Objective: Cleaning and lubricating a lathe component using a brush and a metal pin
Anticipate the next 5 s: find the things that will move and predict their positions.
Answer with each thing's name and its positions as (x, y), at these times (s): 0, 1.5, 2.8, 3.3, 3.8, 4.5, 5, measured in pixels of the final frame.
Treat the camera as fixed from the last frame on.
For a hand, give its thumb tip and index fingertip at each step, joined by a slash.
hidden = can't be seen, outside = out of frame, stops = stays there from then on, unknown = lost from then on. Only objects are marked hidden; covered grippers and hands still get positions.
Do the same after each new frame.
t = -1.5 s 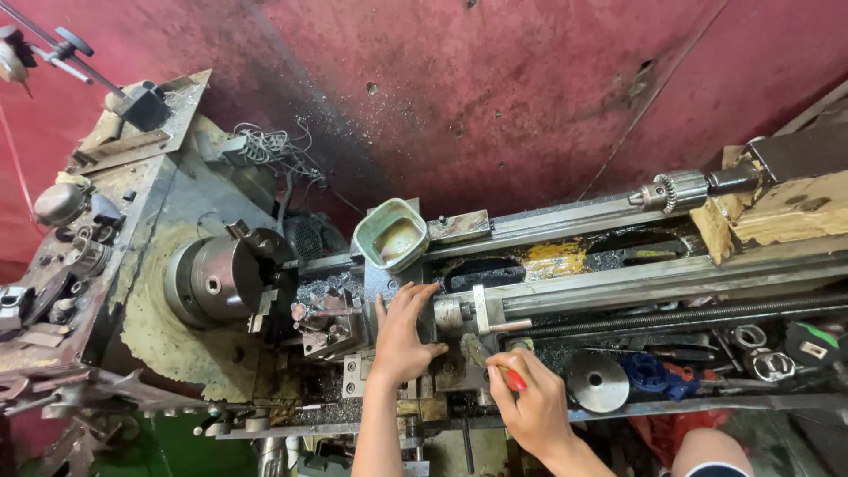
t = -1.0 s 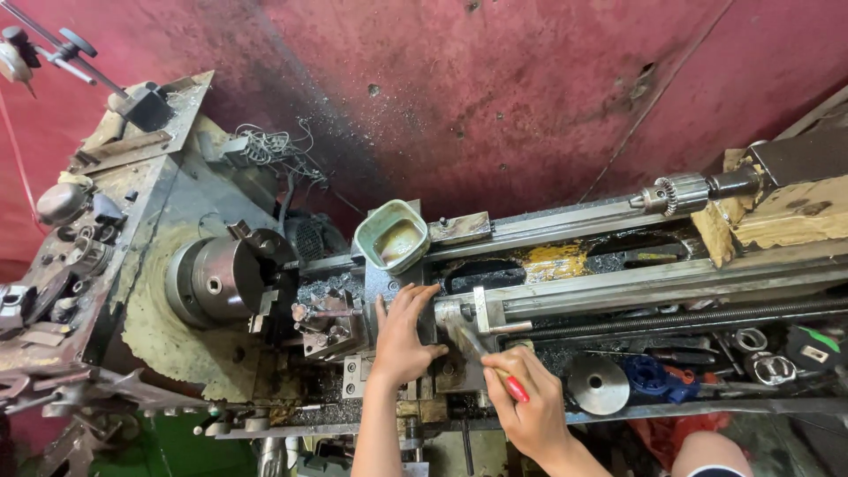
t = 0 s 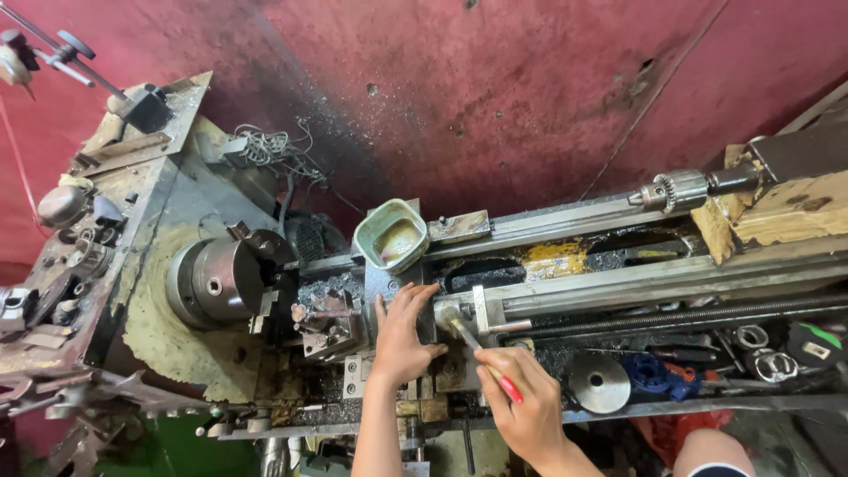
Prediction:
paintbrush with red-tipped wooden handle: (482, 355) (483, 359) (520, 358) (521, 390) (523, 388) (543, 362) (535, 320)
left hand: (449, 347)/(437, 287) (449, 348)/(437, 287) (448, 347)/(437, 283) (489, 325)/(465, 272) (497, 336)/(477, 282) (462, 344)/(456, 294) (466, 328)/(455, 297)
right hand: (482, 369)/(478, 357) (487, 372)/(483, 368) (522, 357)/(519, 364) (519, 393)/(514, 387) (522, 393)/(517, 386) (546, 368)/(539, 358) (542, 322)/(534, 322)

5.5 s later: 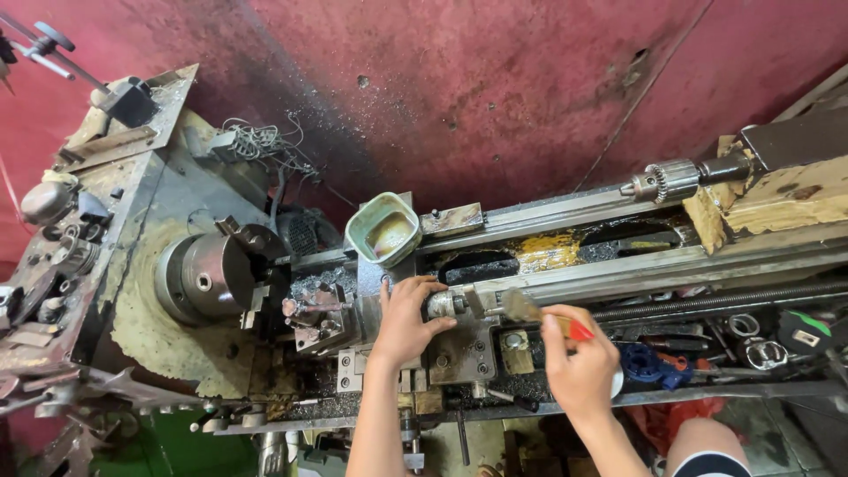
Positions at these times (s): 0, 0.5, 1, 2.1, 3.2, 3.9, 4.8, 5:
paintbrush with red-tipped wooden handle: (546, 318) (548, 341) (532, 345) (535, 346) (521, 320) (516, 326) (510, 352) (518, 359)
right hand: (549, 321)/(545, 316) (552, 349)/(548, 339) (533, 357)/(529, 343) (539, 361)/(534, 346) (525, 336)/(520, 317) (518, 337)/(511, 323) (511, 368)/(509, 355) (518, 369)/(514, 355)

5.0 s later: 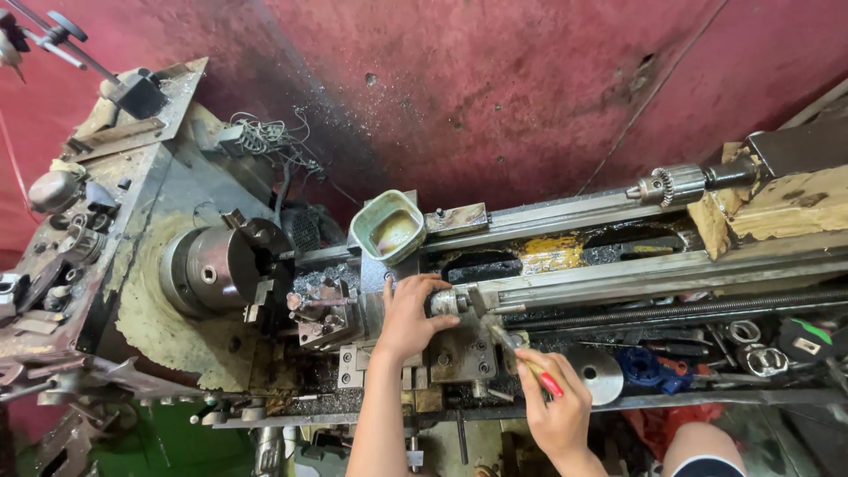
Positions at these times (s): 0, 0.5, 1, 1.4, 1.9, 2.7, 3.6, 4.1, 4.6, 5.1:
paintbrush with red-tipped wooden handle: (522, 358) (512, 353) (509, 324) (505, 338) (514, 288) (529, 296) (535, 304) (534, 312) (513, 338) (487, 347)
right hand: (521, 367)/(518, 354) (514, 369)/(512, 354) (509, 333)/(507, 318) (508, 344)/(503, 335) (512, 300)/(512, 289) (537, 298)/(531, 292) (544, 312)/(538, 305) (542, 320)/(536, 310) (516, 344)/(511, 333) (486, 357)/(485, 346)

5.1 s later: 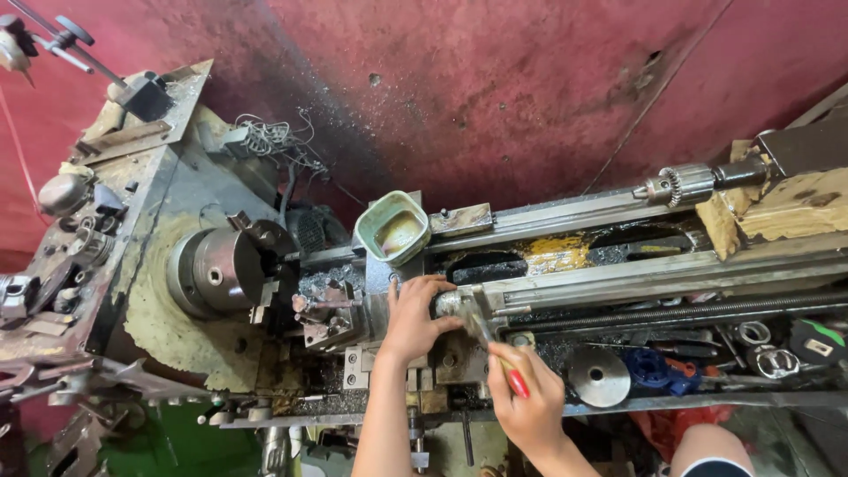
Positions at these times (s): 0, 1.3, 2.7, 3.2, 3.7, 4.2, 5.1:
paintbrush with red-tipped wooden handle: (493, 348) (503, 362) (477, 301) (471, 279) (462, 267) (463, 260) (472, 264)
left hand: (466, 320)/(456, 291) (459, 326)/(455, 291) (458, 335)/(434, 265) (458, 340)/(431, 263) (459, 339)/(431, 261) (459, 336)/(427, 258) (458, 336)/(433, 263)
right hand: (492, 358)/(491, 348) (500, 365)/(499, 358) (477, 308)/(475, 300) (472, 272)/(473, 277) (462, 255)/(477, 273) (462, 247)/(478, 263) (467, 257)/(474, 266)

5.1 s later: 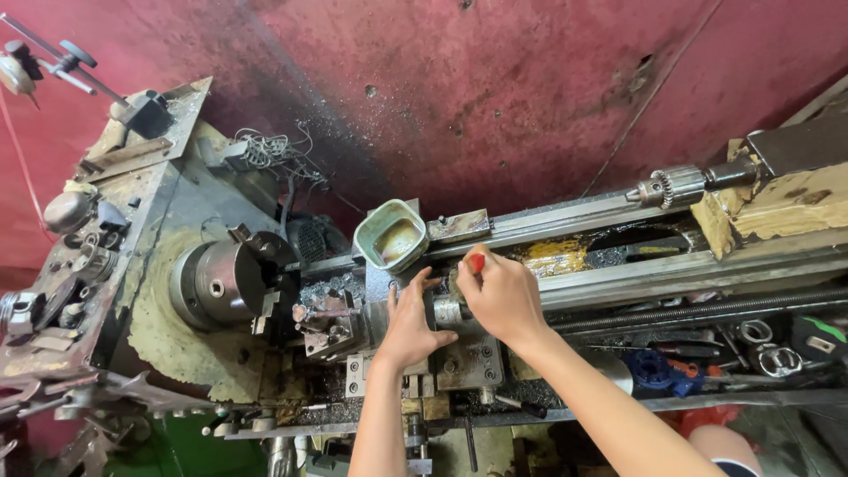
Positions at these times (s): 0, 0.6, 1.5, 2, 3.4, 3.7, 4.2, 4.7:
paintbrush with red-tipped wooden handle: (466, 272) (466, 311) (497, 368) (490, 335) (536, 370) (483, 391) (508, 387) (531, 385)
left hand: (456, 343)/(430, 271) (456, 334)/(433, 272) (457, 338)/(435, 275) (458, 338)/(449, 292) (456, 328)/(453, 298) stops
right hand: (461, 265)/(470, 273) (462, 316)/(461, 321) (492, 370)/(493, 367) (483, 342)/(481, 333) (535, 369)/(529, 366) (488, 394)/(483, 390) (505, 394)/(500, 388) (529, 388)/(523, 379)

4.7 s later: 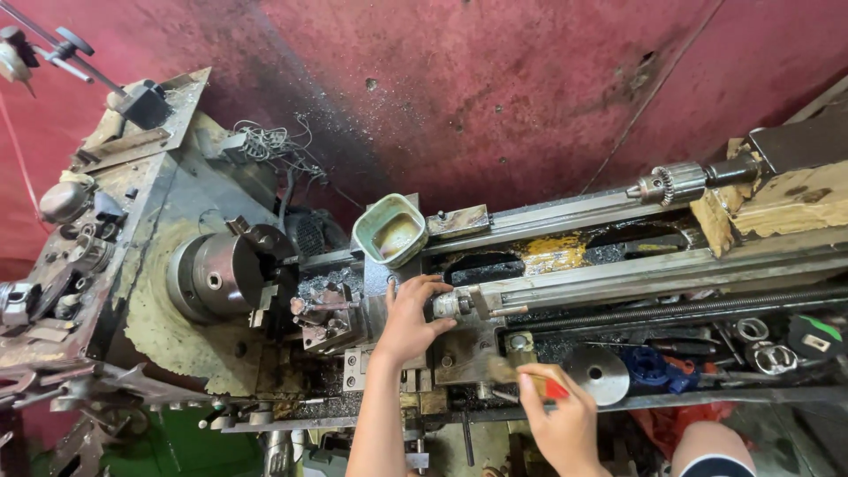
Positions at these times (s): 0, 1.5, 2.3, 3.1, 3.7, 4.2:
paintbrush with red-tipped wooden handle: (527, 379) (523, 355) (564, 333) (498, 273) stops
right hand: (525, 382)/(519, 374) (519, 358)/(518, 342) (570, 335)/(565, 326) (492, 262)/(497, 276) (477, 278)/(477, 284) (484, 275)/(482, 278)

